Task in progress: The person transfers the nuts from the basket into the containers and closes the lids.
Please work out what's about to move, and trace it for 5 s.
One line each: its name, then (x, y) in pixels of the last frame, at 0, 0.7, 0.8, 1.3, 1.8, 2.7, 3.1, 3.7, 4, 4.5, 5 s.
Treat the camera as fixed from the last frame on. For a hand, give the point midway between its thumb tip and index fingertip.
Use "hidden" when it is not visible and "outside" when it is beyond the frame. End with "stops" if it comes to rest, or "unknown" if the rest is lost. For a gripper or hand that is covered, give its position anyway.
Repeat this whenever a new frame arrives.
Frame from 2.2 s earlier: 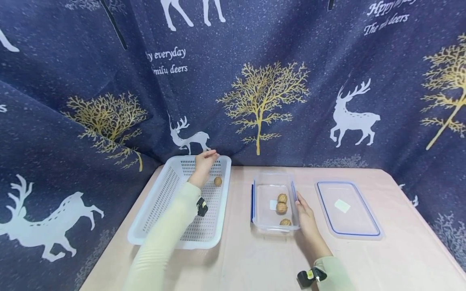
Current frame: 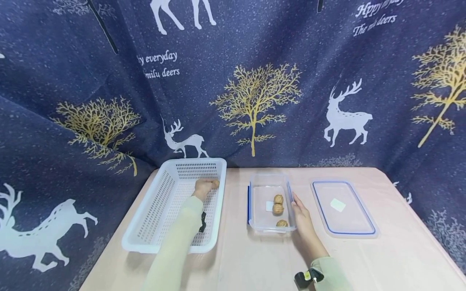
brown walnut: (215, 184) (211, 174) (210, 173) (214, 163) (230, 155) (271, 173) (277, 187) (283, 202) (284, 205) (284, 214) (284, 215)
left hand: (216, 183) (210, 174) (209, 172) (212, 163) (228, 155) (268, 173) (276, 187) (282, 202) (283, 206) (282, 206) (282, 201)

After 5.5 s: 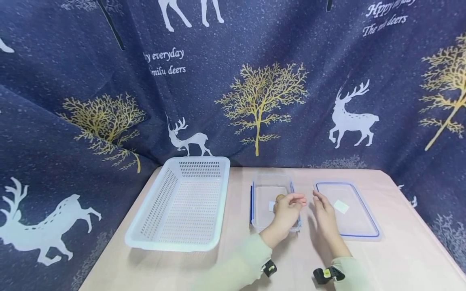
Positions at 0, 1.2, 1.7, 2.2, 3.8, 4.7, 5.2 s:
clear lid with blue rim: (347, 210) (346, 210) (345, 209) (344, 208) (305, 188) (280, 178) (278, 173)
left hand: (303, 201) (329, 214) (331, 215) (331, 213) (291, 194) (258, 184) (255, 178)
right hand: (316, 194) (375, 203) (372, 208) (371, 205) (333, 186) (307, 177) (302, 173)

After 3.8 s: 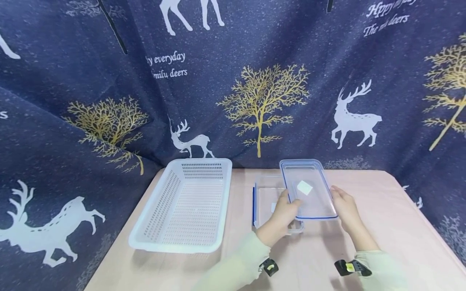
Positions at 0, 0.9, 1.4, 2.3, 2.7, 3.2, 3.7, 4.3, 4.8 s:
clear lid with blue rim: (307, 189) (282, 179) (279, 175) (285, 173) (285, 183) (283, 191) (279, 195) (278, 201) (278, 202)
left hand: (293, 195) (260, 185) (256, 179) (255, 182) (256, 186) (258, 191) (257, 192) (257, 198) (256, 198)
right hand: (335, 187) (309, 177) (304, 174) (311, 173) (310, 177) (304, 183) (299, 186) unknown

